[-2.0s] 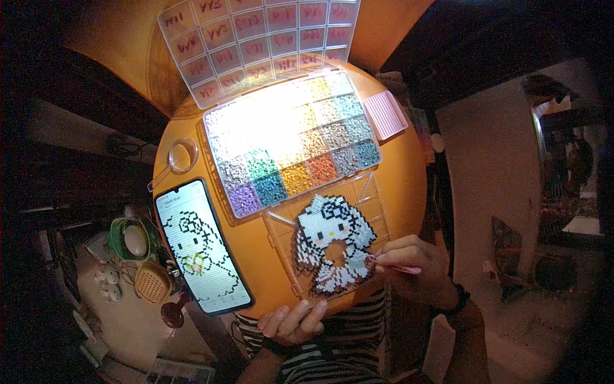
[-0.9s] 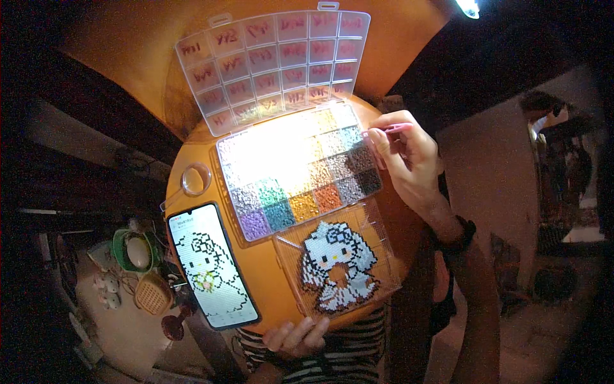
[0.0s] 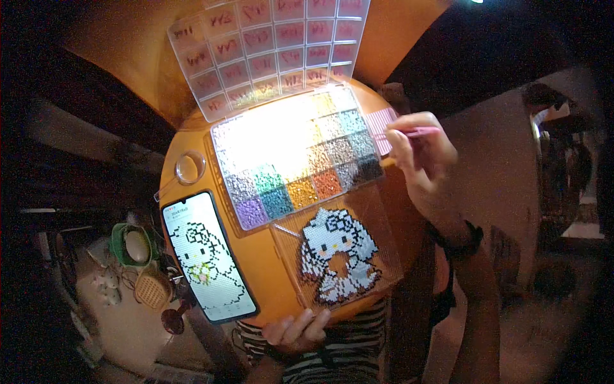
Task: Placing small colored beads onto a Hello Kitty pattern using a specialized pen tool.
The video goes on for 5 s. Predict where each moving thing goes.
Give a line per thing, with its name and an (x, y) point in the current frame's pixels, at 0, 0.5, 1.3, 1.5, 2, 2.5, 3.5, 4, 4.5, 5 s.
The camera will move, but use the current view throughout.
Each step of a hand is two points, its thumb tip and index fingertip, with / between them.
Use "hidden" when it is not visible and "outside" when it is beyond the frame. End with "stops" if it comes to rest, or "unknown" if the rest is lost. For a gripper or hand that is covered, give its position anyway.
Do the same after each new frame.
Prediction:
pink bead pen tool: (407, 134) (418, 269) (400, 277) (400, 276) (411, 276) (405, 126) (393, 111) (425, 259) (397, 284) (396, 284)
right hand: (394, 134)/(395, 135) (404, 272)/(409, 263) (382, 279)/(389, 270) (382, 280)/(389, 271) (390, 276)/(398, 267) (386, 129)/(391, 129) (378, 117)/(382, 118) (414, 263)/(415, 254) (379, 288)/(384, 278) (379, 286)/(384, 277)

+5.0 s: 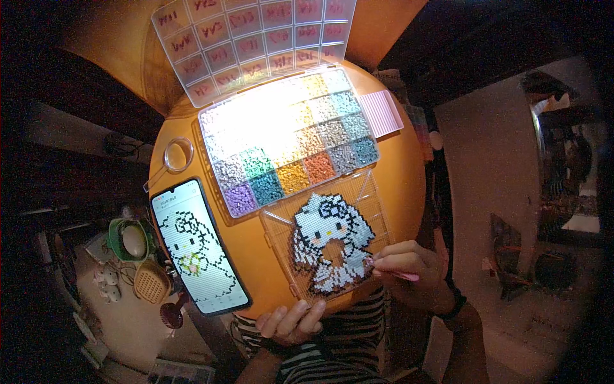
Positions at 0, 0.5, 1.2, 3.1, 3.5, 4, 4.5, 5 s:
pink bead pen tool: (394, 271) (407, 266) (380, 98) (378, 95) (432, 188) (401, 261) (405, 263) (408, 253)
left hand: (319, 324)/(320, 309) (320, 322)/(322, 306) (321, 325)/(322, 309) (318, 322)/(322, 307) (321, 317)/(323, 304) (318, 320)/(321, 304) (324, 321)/(327, 305) (329, 316)/(332, 301)
right hand: (378, 273)/(382, 263) (391, 272)/(395, 260) (368, 102)/(372, 102) (362, 103)/(372, 106) (414, 189)/(411, 183) (382, 268)/(389, 257) (385, 267)/(393, 257) (390, 257)/(396, 248)

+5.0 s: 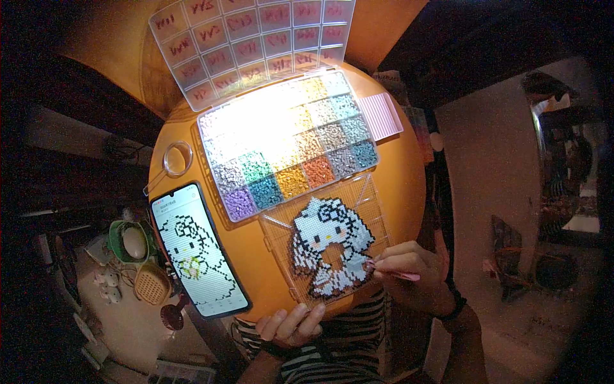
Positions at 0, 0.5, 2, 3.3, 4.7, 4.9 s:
pink bead pen tool: (394, 271) (418, 252) (357, 107) (381, 278) stops
left hand: (319, 325)/(322, 311) (313, 334)/(316, 320) (316, 325)/(319, 310) (303, 328)/(307, 316) stops
right hand: (377, 273)/(382, 265) (403, 252)/(406, 245) (346, 115)/(359, 113) (362, 287)/(365, 278) (360, 282)/(367, 273) (363, 281)/(369, 273)

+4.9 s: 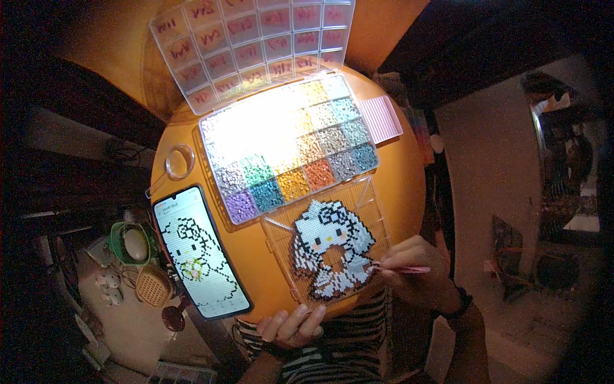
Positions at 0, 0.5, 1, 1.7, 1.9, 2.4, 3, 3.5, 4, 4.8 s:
pink bead pen tool: (401, 268) (425, 128) (376, 106) (376, 97) (376, 97) (395, 87) (421, 242) (408, 246) (405, 247) (414, 246)
left hand: (319, 326)/(322, 313) (321, 328)/(325, 314) (319, 336)/(319, 318) (324, 333)/(323, 314) (323, 333)/(322, 313) (328, 318)/(331, 305) stops
right hand: (381, 273)/(387, 264) (406, 127)/(408, 124) (364, 111)/(371, 113) (365, 101)/(376, 104) (365, 101)/(376, 105) (382, 91)/(389, 93) (404, 246)/(409, 238) (392, 251)/(396, 241) (389, 252)/(393, 241) (396, 248)/(402, 240)

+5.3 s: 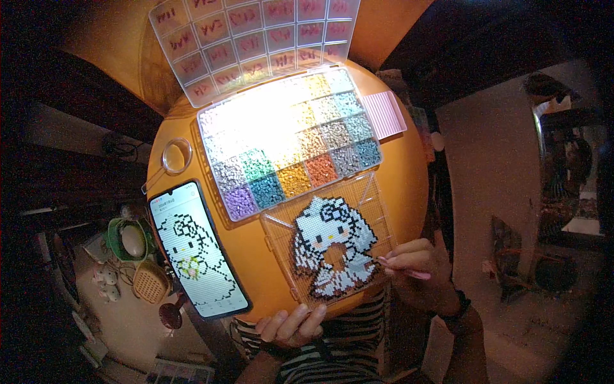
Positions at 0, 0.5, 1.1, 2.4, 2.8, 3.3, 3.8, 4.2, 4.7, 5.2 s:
pink bead pen tool: (403, 269) (409, 270) (408, 266) (402, 268) (402, 268) (403, 269) (436, 153) (387, 118) (383, 120) (399, 122)
left hand: (320, 323)/(323, 311) (320, 324)/(323, 310) (323, 326)/(323, 309) (322, 326)/(324, 311) (323, 326)/(324, 311) (321, 321)/(325, 310) (323, 326)/(327, 311) (317, 336)/(319, 320) (318, 339)/(320, 323) (317, 331)/(319, 318)
right hand: (388, 271)/(393, 263) (392, 270)/(400, 264) (393, 264)/(397, 257) (384, 271)/(391, 264) (386, 270)/(391, 264) (385, 269)/(392, 263) (420, 150)/(419, 147) (374, 120)/(376, 121) (369, 123)/(376, 124) (385, 126)/(387, 127)

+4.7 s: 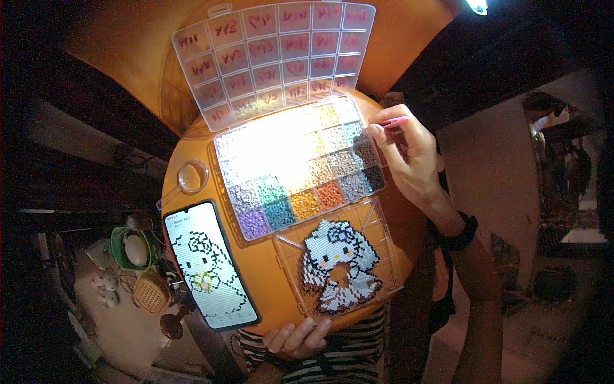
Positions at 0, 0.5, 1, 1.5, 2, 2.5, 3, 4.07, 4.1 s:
pink bead pen tool: (388, 125) (402, 126) (416, 267) (396, 280) (395, 280) (417, 264) (401, 124) (403, 116) (406, 120)
right hand: (374, 128)/(381, 129) (390, 130)/(391, 131) (404, 270)/(410, 262) (378, 282)/(385, 273) (376, 281)/(383, 272) (398, 279)/(400, 266) (388, 124)/(390, 124) (390, 122)/(395, 124) (395, 122)/(398, 125)

